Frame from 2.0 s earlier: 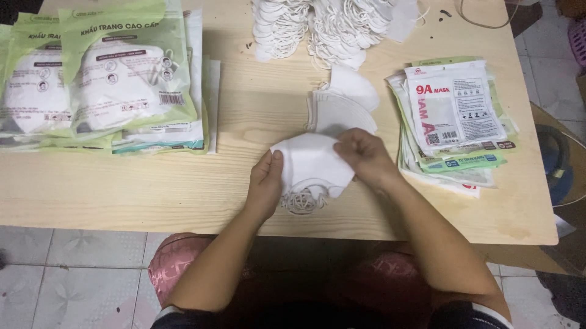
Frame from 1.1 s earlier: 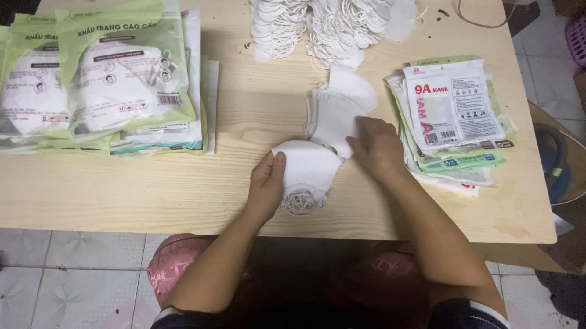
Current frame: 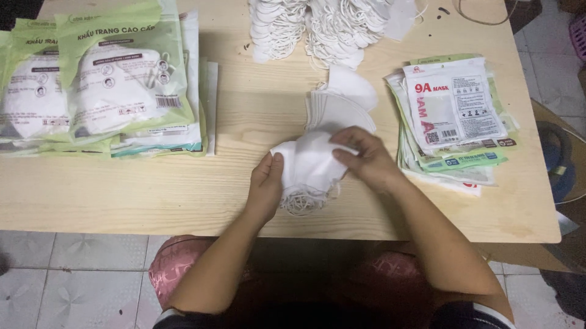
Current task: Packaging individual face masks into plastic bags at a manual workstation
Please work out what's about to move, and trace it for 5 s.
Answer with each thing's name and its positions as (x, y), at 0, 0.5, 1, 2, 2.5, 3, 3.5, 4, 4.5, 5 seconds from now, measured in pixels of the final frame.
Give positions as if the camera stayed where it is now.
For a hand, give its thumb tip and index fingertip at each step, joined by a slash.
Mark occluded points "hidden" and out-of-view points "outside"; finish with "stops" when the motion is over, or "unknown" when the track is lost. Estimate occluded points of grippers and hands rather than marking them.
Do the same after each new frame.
white folded mask: (347, 116) (347, 116) (342, 121) (341, 138) (313, 172) hidden hidden hidden hidden hidden
white folded mask: hidden hidden hidden hidden (344, 118) (344, 118) (341, 119) (342, 118) (339, 122) (316, 168)
right hand: (334, 151)/(335, 138) (322, 162)/(318, 150) (347, 137)/(350, 120) (349, 155)/(348, 139) (316, 164)/(323, 170) (338, 139)/(340, 126) (353, 139)/(367, 108) (352, 138)/(367, 107) (371, 117)/(369, 112) (337, 151)/(336, 147)

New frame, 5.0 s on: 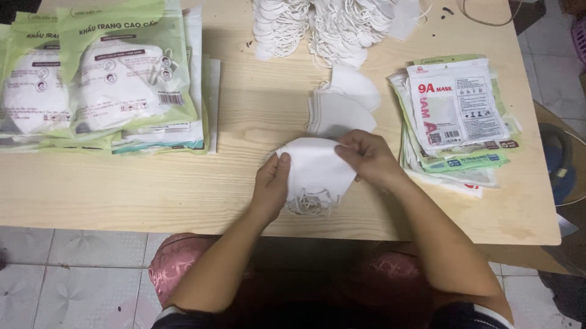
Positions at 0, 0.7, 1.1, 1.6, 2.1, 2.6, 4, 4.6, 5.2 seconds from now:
stack of white folded masks: (311, 175) (314, 174) (314, 174) (307, 178) (311, 173) (305, 168) (300, 163) (301, 170) (306, 171)
white folded mask: (346, 114) (346, 114) (341, 119) (334, 152) (315, 169) hidden hidden hidden hidden
white folded mask: hidden hidden hidden hidden (343, 116) (343, 116) (357, 118) (314, 161) hidden
left hand: (281, 156)/(294, 154) (286, 157)/(296, 154) (284, 156)/(294, 153) (283, 157)/(293, 154) (289, 157)/(297, 154) (276, 150)/(285, 146) (274, 147)/(282, 143) (277, 148)/(286, 144) (284, 156)/(292, 151)
right hand: (340, 150)/(338, 146) (350, 134)/(366, 110) (359, 128)/(364, 113) (358, 138)/(357, 136) (334, 157)/(336, 156) (323, 165)/(328, 136) (394, 114)/(384, 111) (334, 145)/(327, 150) (325, 151)/(321, 158)

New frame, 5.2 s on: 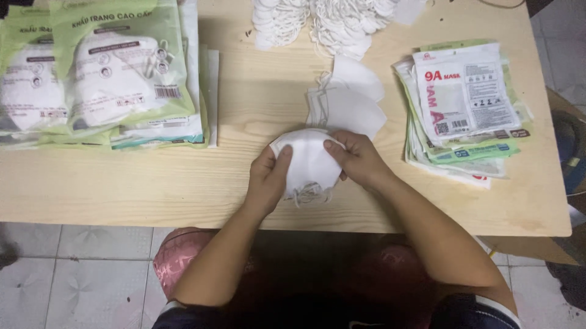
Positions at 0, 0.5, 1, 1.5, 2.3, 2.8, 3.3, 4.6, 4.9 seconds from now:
stack of white folded masks: (308, 164) (252, 134) (258, 137) (264, 137) (269, 143) (304, 174) (295, 160) (308, 174) (311, 176)
white folded mask: hidden (304, 170) (307, 180) (319, 195) (327, 189) (317, 175) (301, 163) hidden hidden
white folded mask: hidden hidden hidden hidden (323, 199) (323, 199) (323, 199) (324, 184) hidden
left hand: (285, 148)/(293, 143) (218, 124)/(229, 114) (219, 123)/(231, 114) (228, 127)/(236, 121) (245, 131)/(253, 125) (294, 163)/(306, 161) (271, 146)/(277, 137) (293, 158)/(301, 149) (300, 166)/(305, 155)
right hand: (327, 143)/(323, 150) (311, 167)/(304, 143) (313, 176)/(308, 162) (330, 181)/(331, 172) (335, 191)/(334, 178) (319, 178)/(323, 172) (331, 140)/(327, 137) (328, 169)/(329, 154) (321, 170)/(325, 153)

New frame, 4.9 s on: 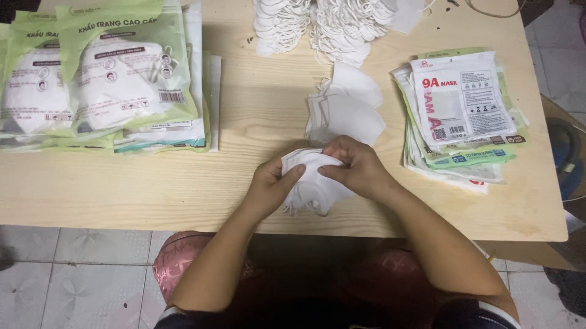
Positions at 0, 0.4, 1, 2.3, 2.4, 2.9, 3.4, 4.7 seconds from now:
stack of white folded masks: (311, 178) (313, 179) (310, 179) (300, 167) (295, 167) (310, 180) (309, 182) (316, 183)
white folded mask: (354, 119) (354, 119) (348, 117) (312, 162) hidden hidden hidden hidden
left hand: (301, 168)/(306, 157) (295, 160)/(298, 152) (295, 155)/(299, 152) (281, 148)/(269, 130) (280, 153)/(258, 133) (267, 151)/(291, 141) (262, 158)/(286, 153) (303, 184)/(308, 176)
right hand: (321, 172)/(325, 156) (356, 132)/(376, 102) (361, 132)/(373, 102) (342, 156)/(325, 139) (331, 183)/(317, 158) (319, 184)/(321, 173) (328, 161)/(315, 159) (326, 187)/(333, 148)

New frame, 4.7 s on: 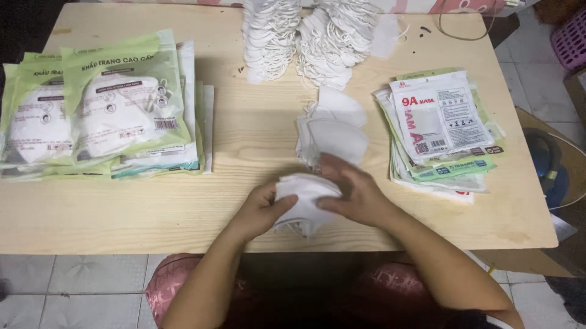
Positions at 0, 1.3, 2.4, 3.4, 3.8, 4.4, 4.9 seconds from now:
stack of white folded masks: (306, 199) (282, 220) (290, 222) stops
left hand: (294, 200)/(298, 193) (263, 168)/(282, 183) (268, 175)/(289, 180) (272, 167)/(285, 172) (271, 168)/(287, 171) (270, 170)/(285, 172) (272, 173)/(288, 175)
right hand: (316, 202)/(320, 165) (297, 222)/(290, 198) (297, 227)/(291, 201) (305, 225)/(299, 196) (311, 218)/(299, 193) (304, 220)/(296, 191) (298, 232)/(292, 199)

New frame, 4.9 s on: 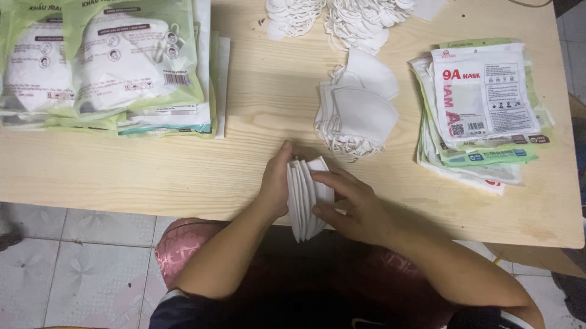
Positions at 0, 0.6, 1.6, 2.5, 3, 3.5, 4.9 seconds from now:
stack of white folded masks: (309, 197) (310, 198) (312, 197) (322, 195) (261, 178) (269, 203) (309, 218)
white 9A mask plastic bag: (483, 90) (483, 90) (483, 90) (483, 90) (494, 93) (470, 91) (269, 141)
left hand: (291, 142)/(307, 146) (291, 139)/(308, 143) (293, 146)/(303, 161) (329, 182)/(326, 159) (242, 157)/(257, 135) (235, 172)/(261, 157) (314, 204)/(297, 187)
right hand: (315, 208)/(312, 173) (318, 208)/(314, 176) (319, 210)/(316, 174) (337, 183)/(333, 152) (433, 111)/(464, 86) (435, 113)/(447, 89) (318, 219)/(308, 196)

